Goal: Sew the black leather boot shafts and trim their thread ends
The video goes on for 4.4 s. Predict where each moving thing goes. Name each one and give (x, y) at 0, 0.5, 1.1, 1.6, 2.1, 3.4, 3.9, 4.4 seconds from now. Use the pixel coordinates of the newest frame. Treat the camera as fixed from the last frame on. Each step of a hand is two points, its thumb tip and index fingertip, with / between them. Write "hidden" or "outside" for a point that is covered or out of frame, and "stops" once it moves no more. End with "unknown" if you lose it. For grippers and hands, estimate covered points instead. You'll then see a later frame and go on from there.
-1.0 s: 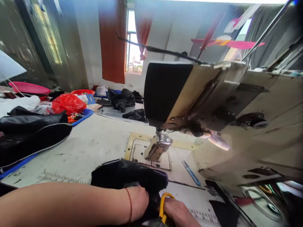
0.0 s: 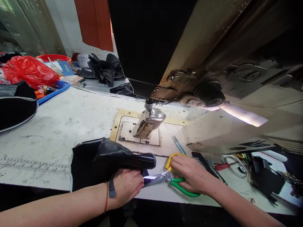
yellow and green handled scissors: (168, 177) (167, 179) (160, 182) (143, 182) (142, 185) hidden hidden (114, 200)
black leather boot shaft: (108, 161) (108, 161) (104, 161) (101, 161) (100, 160) (96, 156) (100, 158) (99, 159)
left hand: (141, 184)/(139, 185) (141, 184)/(139, 185) (143, 177)/(142, 183) (139, 172)/(136, 178) (133, 173)/(133, 177) (102, 177)/(113, 174) (100, 183)/(111, 183) (99, 193)/(104, 190)
right hand: (180, 175)/(177, 175) (178, 174)/(176, 175) (168, 178)/(168, 177) (151, 175)/(150, 176) (144, 185)/(145, 179) unknown

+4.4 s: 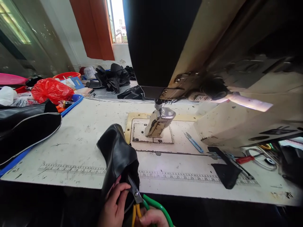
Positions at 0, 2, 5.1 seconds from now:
yellow and green handled scissors: (137, 197) hidden (163, 179)
black leather boot shaft: (27, 134) (27, 134) (132, 213)
left hand: (123, 191)/(127, 189) (127, 186)/(131, 184) (116, 209)/(122, 204)

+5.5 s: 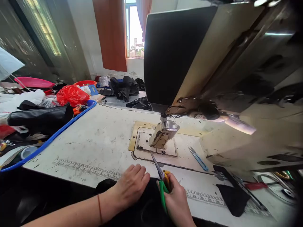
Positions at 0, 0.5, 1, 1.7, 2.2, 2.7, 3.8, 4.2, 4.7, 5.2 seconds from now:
yellow and green handled scissors: (162, 177) (191, 191) (186, 188) (167, 183) (161, 178) (150, 173) (160, 199) (165, 211) (198, 201) (192, 197)
black leather boot shaft: (140, 207) (148, 203) (151, 202) (148, 195) (128, 191) (126, 195) (126, 141) (140, 164) stops
thin black trimmed strip: hidden hidden hidden hidden (141, 152) (132, 144) hidden hidden hidden hidden
left hand: (145, 177)/(145, 180) (155, 185)/(156, 185) (154, 177)/(155, 183) (154, 169)/(156, 172) (140, 147)/(143, 151) (131, 140)/(135, 142) (115, 164)/(115, 170) (147, 188)/(149, 189) (161, 201)/(161, 183) (161, 189)/(161, 190)
right hand: (156, 185)/(160, 182) (203, 193)/(199, 190) (197, 188)/(195, 189) (179, 185)/(174, 182) (173, 177)/(164, 177) (161, 165)/(156, 171) unknown

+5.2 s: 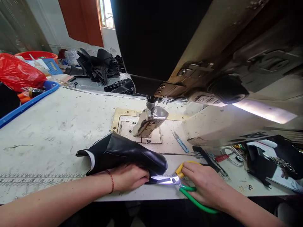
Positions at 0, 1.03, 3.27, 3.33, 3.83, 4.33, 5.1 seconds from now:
yellow and green handled scissors: (176, 180) (167, 177) hidden hidden (133, 202) (121, 198) (131, 207)
black leather boot shaft: (122, 156) (118, 151) (104, 158) stops
left hand: (146, 181)/(146, 182) (149, 170)/(146, 176) (104, 178)/(122, 165) (107, 176)/(122, 167) (111, 178)/(119, 178) (108, 187)/(112, 183) (110, 171)/(112, 160)
right hand: (186, 182)/(186, 181) (170, 176)/(177, 174) unknown

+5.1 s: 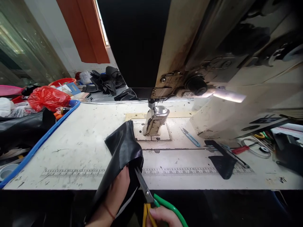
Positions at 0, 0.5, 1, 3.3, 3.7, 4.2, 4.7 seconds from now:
yellow and green handled scissors: (149, 197) (142, 194) hidden hidden hidden hidden (181, 161)
black leather boot shaft: (121, 154) (121, 156) (122, 156) outside outside outside hidden
black leather boot shaft: (26, 127) (26, 127) (26, 127) (26, 127) (69, 144) (109, 159) (139, 171)
left hand: (127, 165)/(128, 157) (127, 163)/(130, 155) (127, 163)/(129, 157) outside unknown
right hand: (149, 206)/outside (140, 199)/(139, 226) unknown

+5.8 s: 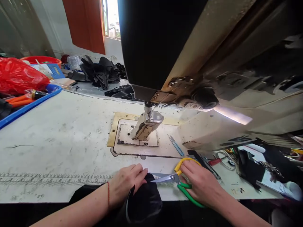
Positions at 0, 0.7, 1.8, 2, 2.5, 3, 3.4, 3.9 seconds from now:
yellow and green handled scissors: (176, 178) (167, 175) (145, 174) (147, 173) (138, 174) (129, 165) (142, 197) (158, 219)
black leather boot shaft: (140, 202) (140, 200) (111, 197) (107, 201) (95, 204) outside (86, 174) (128, 159)
thin black trimmed strip: hidden hidden (133, 155) (131, 154) (118, 143) hidden hidden hidden
left hand: (147, 179)/(147, 174) (141, 174)/(140, 182) (131, 152)/(133, 157) (130, 152)/(132, 155) (117, 140)/(119, 142) (119, 153)/(121, 155) (68, 180)/(68, 201) (141, 179)/(142, 176)
right hand: (184, 174)/(183, 176) (176, 172)/(175, 174) (159, 174)/(151, 173) (157, 168)/(153, 172) (150, 166)/(147, 170) (111, 202)/(117, 187) (137, 183)/(133, 186) (159, 198)/(154, 200)

